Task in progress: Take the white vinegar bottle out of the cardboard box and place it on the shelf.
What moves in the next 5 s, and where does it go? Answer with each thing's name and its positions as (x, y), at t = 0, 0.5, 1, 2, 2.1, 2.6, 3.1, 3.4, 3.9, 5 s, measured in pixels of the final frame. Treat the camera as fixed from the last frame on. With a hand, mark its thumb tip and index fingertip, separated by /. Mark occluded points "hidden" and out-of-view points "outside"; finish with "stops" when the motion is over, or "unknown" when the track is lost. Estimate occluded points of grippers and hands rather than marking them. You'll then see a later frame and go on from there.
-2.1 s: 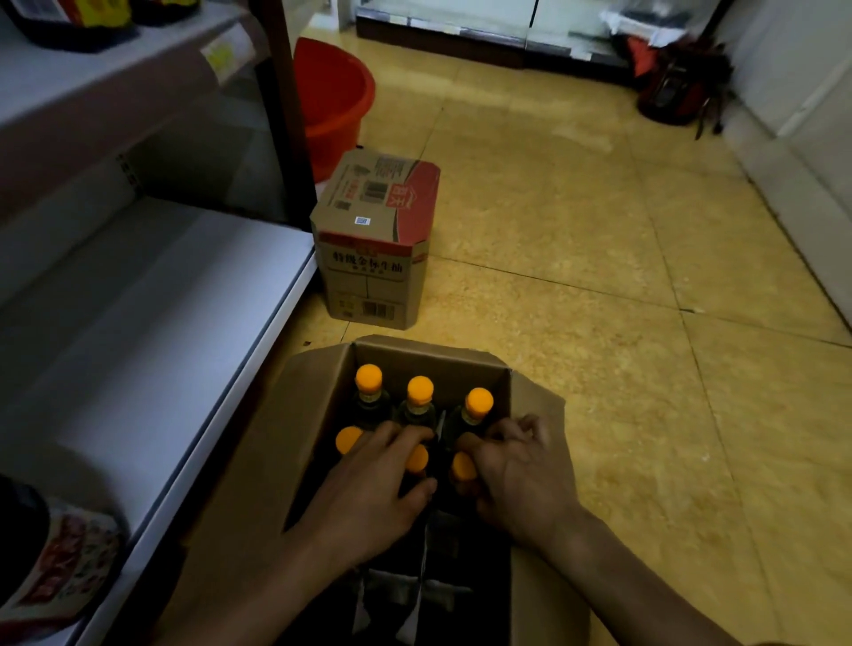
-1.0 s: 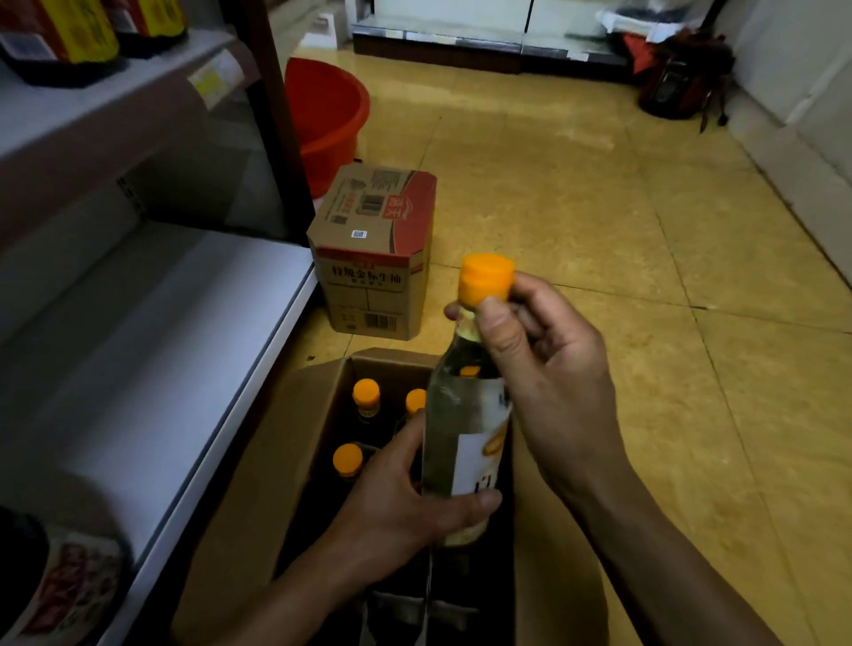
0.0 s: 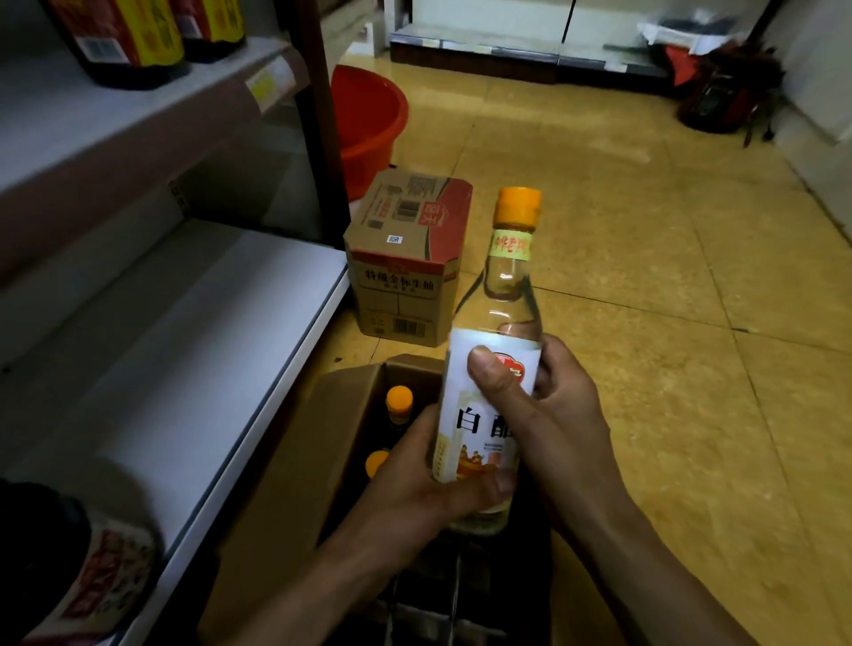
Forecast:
white vinegar bottle with orange cap: (490, 380) (436, 366) (435, 357) (416, 418) (408, 459) hidden hidden hidden hidden hidden
left hand: (508, 484)/(491, 406) (474, 466)/(465, 397) (477, 474)/(474, 387) (448, 641)/(437, 530) outside/(432, 618) unknown
right hand: (482, 365)/(490, 336) (451, 409)/(434, 366) (460, 413)/(445, 375) (420, 512)/(419, 465) (406, 582)/(408, 510) unknown

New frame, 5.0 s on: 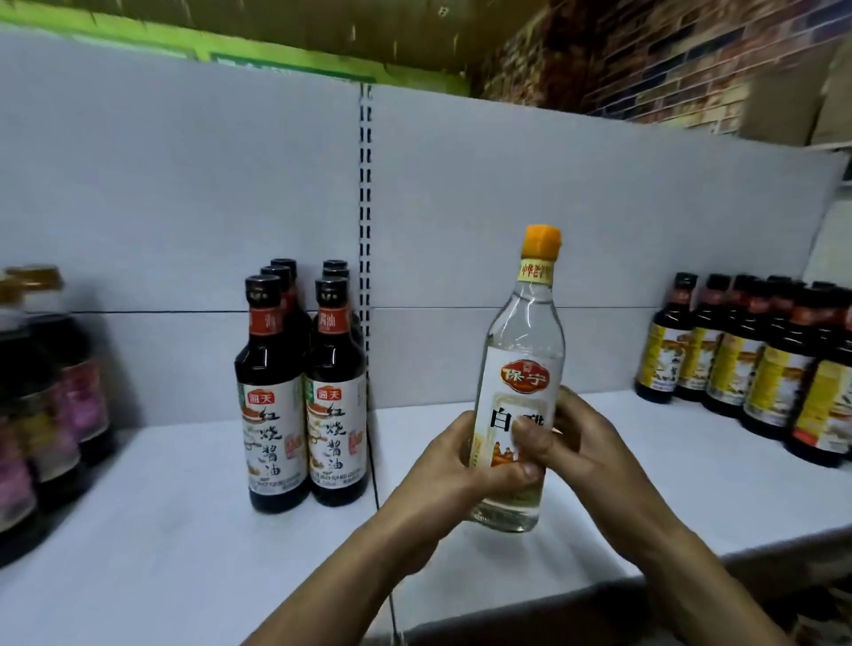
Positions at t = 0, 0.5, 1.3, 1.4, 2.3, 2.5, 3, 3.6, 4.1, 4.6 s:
white vinegar bottle with orange cap: (519, 393) (468, 384) (423, 368) (417, 366) (406, 357) stops
left hand: (532, 473)/(516, 429) (488, 449)/(471, 411) (448, 424)/(418, 392) (443, 416)/(411, 381) (425, 421)/(381, 373) (425, 419)/(384, 376) (432, 414)/(383, 377) (452, 408)/(387, 379) (576, 466)/(529, 375) outside
right hand: (520, 427)/(511, 399) (471, 412)/(465, 384) (423, 396)/(422, 367) (419, 393)/(417, 366) (406, 416)/(410, 382) (406, 414)/(411, 387) (407, 413)/(413, 385) (436, 408)/(451, 370) (559, 437)/(566, 398) (850, 596)/(851, 532)

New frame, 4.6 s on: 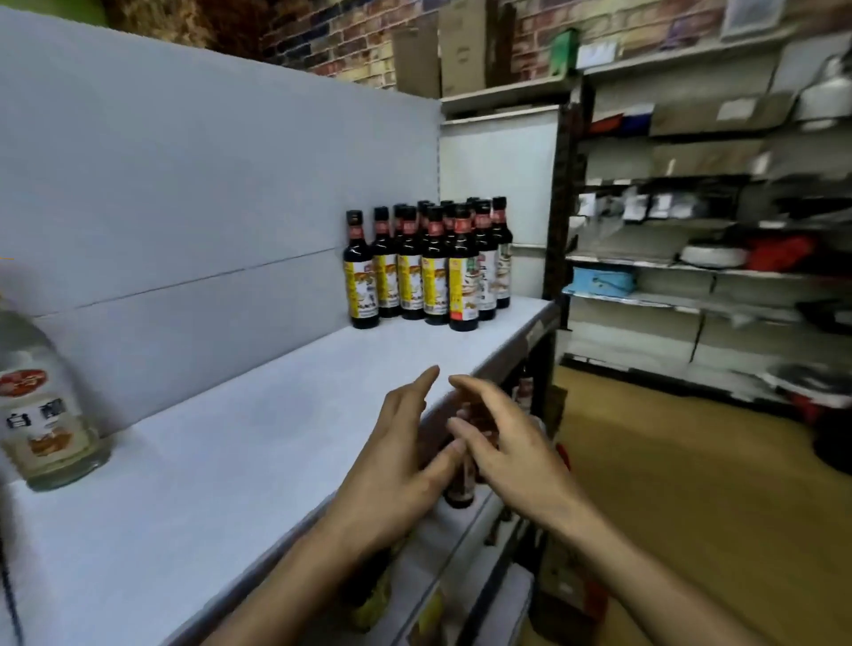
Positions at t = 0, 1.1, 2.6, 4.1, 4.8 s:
left hand: (465, 433)/(444, 359) outside outside outside outside
right hand: (453, 417)/(447, 375) outside outside outside outside

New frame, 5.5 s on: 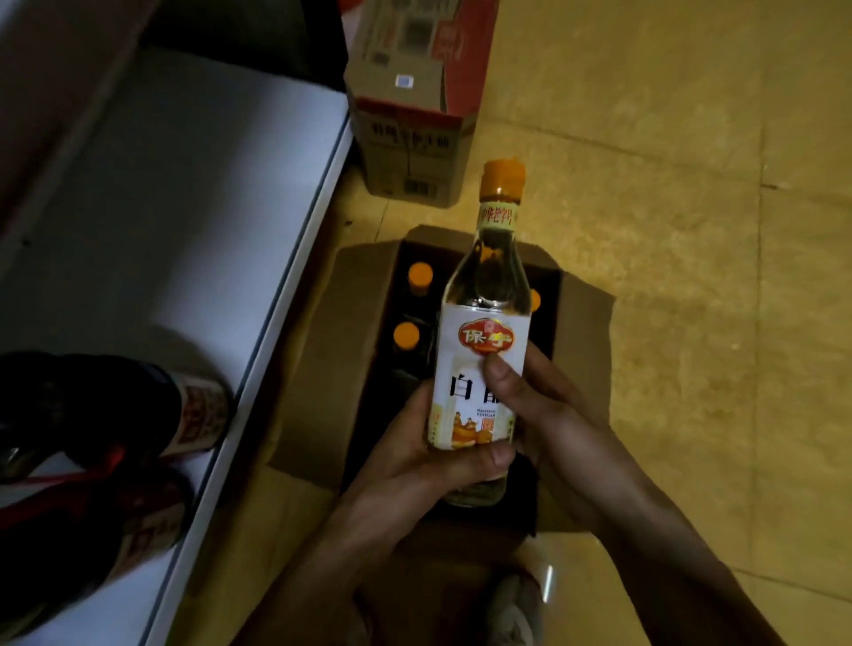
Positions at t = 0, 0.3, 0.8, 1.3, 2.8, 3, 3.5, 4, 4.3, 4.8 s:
white vinegar bottle with orange cap: (482, 349) (506, 394) outside hidden hidden hidden hidden hidden hidden hidden
left hand: (500, 459)/(490, 380) (526, 523)/(507, 436) outside unknown
right hand: (487, 368)/(467, 334) (507, 421)/(488, 377) outside/(609, 622) unknown

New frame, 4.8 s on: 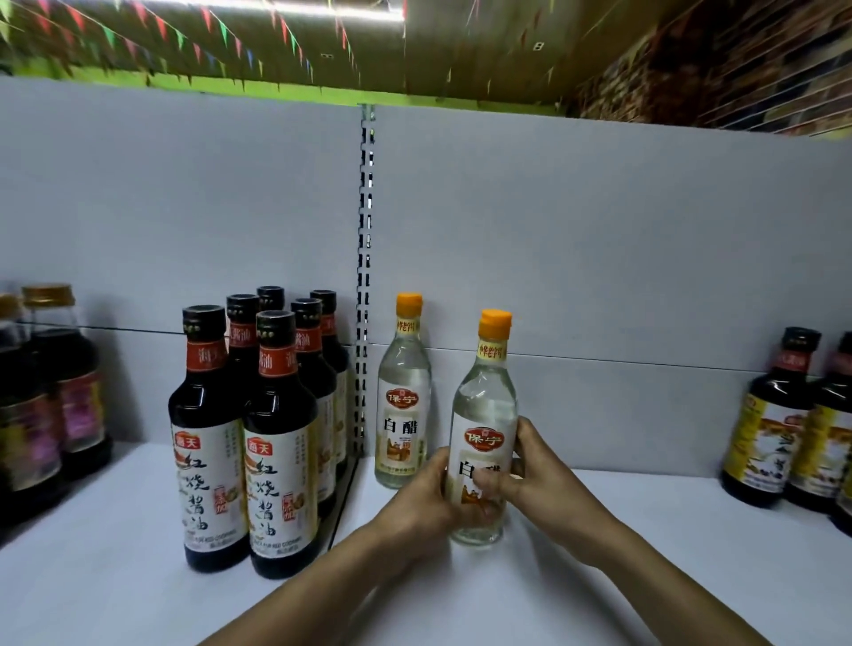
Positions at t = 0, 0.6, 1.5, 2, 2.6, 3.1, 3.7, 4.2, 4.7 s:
white vinegar bottle with orange cap: (483, 437) (463, 407) (456, 401) (455, 402) (453, 403) (453, 403) hidden hidden hidden
left hand: (496, 512)/(484, 463) (431, 449)/(395, 434) (417, 462)/(372, 406) (417, 465)/(362, 414) (481, 467)/(467, 444) outside/(705, 602) unknown
right hand: (472, 473)/(483, 426) (454, 437)/(469, 400) (450, 431)/(462, 396) (448, 432)/(463, 395) (491, 466)/(511, 426) outside/(736, 609) unknown

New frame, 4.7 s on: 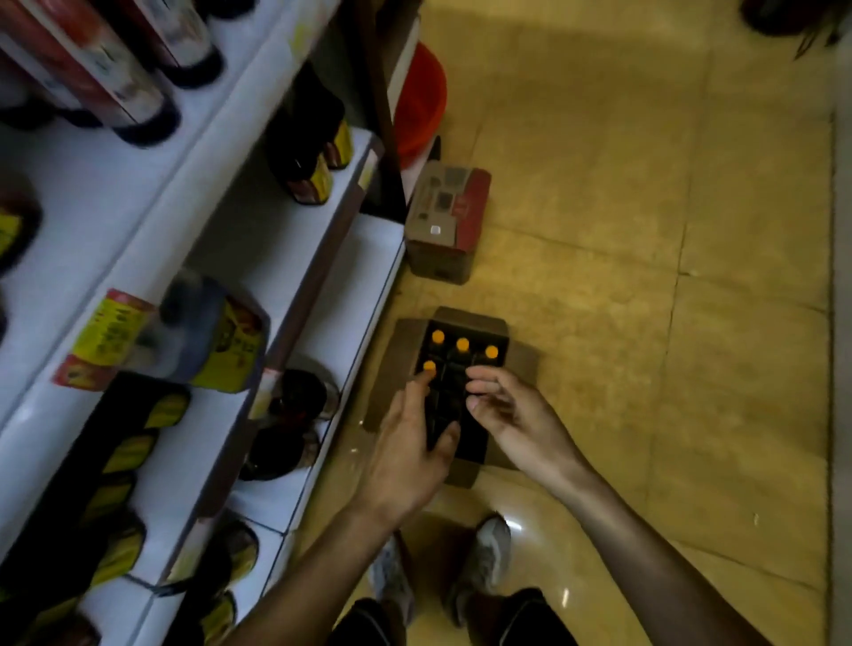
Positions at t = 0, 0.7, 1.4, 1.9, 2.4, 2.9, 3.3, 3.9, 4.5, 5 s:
white vinegar bottle with orange cap: (429, 372) (429, 372) (429, 372) (430, 374) (438, 367) (440, 365) (445, 355) (450, 346) (447, 360) (454, 409)
left hand: (455, 420)/(436, 365) (429, 382)/(420, 357) (423, 365)/(422, 343) (418, 369)/(422, 348) (443, 384)/(443, 347) (450, 390)/(449, 358) (458, 376)/(445, 346) (458, 378)/(455, 354) (456, 399)/(447, 368) (461, 449)/(449, 424)
right hand: (472, 399)/(468, 374) (439, 394)/(440, 373) (429, 379)/(429, 359) (426, 369)/(425, 362) (439, 352)/(439, 348) (436, 357)/(442, 329) (443, 352)/(450, 327) (454, 344)/(449, 326) (447, 377)/(447, 355) (451, 426)/(450, 409)

